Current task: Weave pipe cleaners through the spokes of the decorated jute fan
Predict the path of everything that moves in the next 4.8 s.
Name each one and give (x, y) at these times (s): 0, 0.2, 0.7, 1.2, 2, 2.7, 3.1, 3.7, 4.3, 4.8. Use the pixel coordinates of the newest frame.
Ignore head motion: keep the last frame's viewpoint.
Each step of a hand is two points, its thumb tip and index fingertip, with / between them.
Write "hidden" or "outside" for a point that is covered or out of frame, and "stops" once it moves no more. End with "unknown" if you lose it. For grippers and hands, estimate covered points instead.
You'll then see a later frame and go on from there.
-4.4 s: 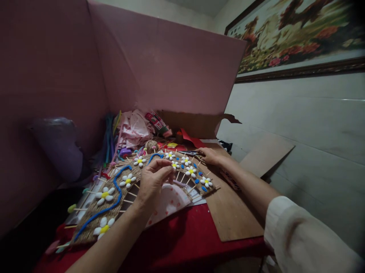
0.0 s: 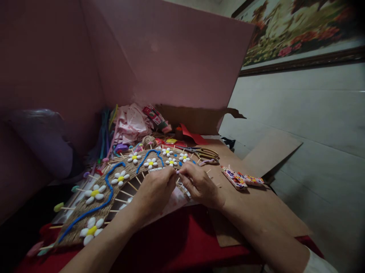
left hand: (176, 175)/(174, 184) (175, 178)/(175, 186) (176, 179)/(174, 189) (175, 175)/(174, 185) (176, 179)/(174, 188) (180, 169)/(179, 178) (179, 173)/(178, 183) (179, 173)/(180, 181) (183, 171)/(181, 176) (180, 167)/(178, 173)
right hand: (181, 176)/(180, 179) (181, 177)/(181, 181) (181, 179)/(180, 183) (181, 176)/(181, 181) (181, 178)/(179, 184) (181, 172)/(178, 174) (181, 174)/(180, 180) (181, 172)/(179, 174) (183, 172)/(181, 174) (188, 167)/(184, 166)

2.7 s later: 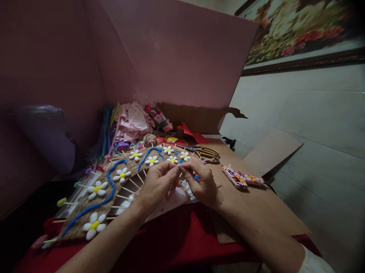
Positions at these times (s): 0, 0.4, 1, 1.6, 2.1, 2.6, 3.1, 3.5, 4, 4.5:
floral hot glue gun: (241, 178) (241, 178) (241, 178) (241, 178) (241, 178) (235, 176) (239, 178) (245, 174) (264, 172) (277, 196)
left hand: (182, 166)/(181, 175) (180, 171)/(179, 180) (181, 171)/(181, 179) (185, 168)/(182, 174) (181, 164)/(179, 170) (179, 162)/(175, 169) (178, 163)/(173, 168) (179, 163)/(173, 169) (181, 167)/(180, 169) (182, 168)/(183, 170)
right hand: (183, 170)/(179, 172) (182, 172)/(181, 177) (183, 170)/(180, 172) (184, 170)/(182, 172) (189, 165)/(185, 164) (230, 165)/(225, 165) (250, 185)/(236, 170) (245, 179)/(237, 170) (249, 181)/(252, 190) (268, 206)/(259, 205)

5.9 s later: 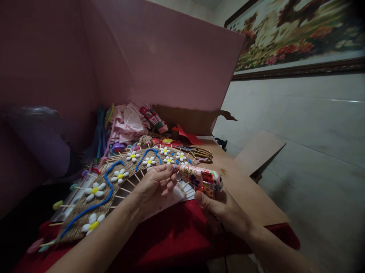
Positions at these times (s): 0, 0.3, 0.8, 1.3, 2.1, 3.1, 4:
floral hot glue gun: (204, 181) (204, 181) (205, 181) (205, 181) (205, 179) (205, 178) (212, 168)
right hand: (193, 192)/(210, 216) (193, 192)/(210, 216) (193, 191)/(211, 219) (193, 191)/(206, 215) (193, 189)/(203, 209) (193, 189)/(202, 209) (211, 172)/(195, 181)

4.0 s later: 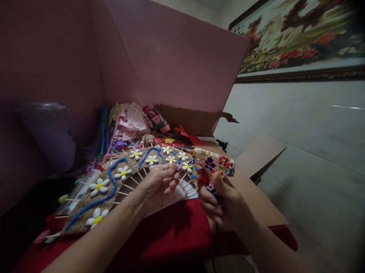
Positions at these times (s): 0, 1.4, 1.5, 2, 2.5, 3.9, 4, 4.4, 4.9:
jute fan with white daisies: (137, 182) (137, 182) (148, 179) (151, 174) (153, 171) (162, 168) stops
floral hot glue gun: (216, 167) (238, 181) stops
small pink pipe cleaner coil: (179, 168) (163, 154) (161, 151) (156, 130) (159, 126) (173, 141) stops
left hand: (180, 166)/(181, 170) (167, 154)/(164, 156) (164, 151)/(162, 154) (162, 129)/(156, 135) (164, 129)/(160, 129) (176, 144)/(173, 144) stops
right hand: (214, 172)/(198, 180) (183, 171)/(182, 174) (173, 172)/(173, 174) (159, 181)/(164, 177) (155, 185)/(163, 178) stops

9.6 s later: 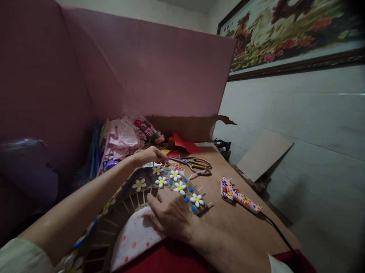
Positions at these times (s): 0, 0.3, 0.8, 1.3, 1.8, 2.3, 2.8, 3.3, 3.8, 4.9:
left hand: (164, 162)/(169, 161) (164, 162)/(170, 161) (166, 162)/(171, 160) (162, 161)/(168, 161) (158, 159)/(167, 162) (158, 159)/(168, 162) (158, 159)/(167, 162) (158, 159)/(167, 163) (160, 160)/(168, 163) (158, 156)/(167, 153)

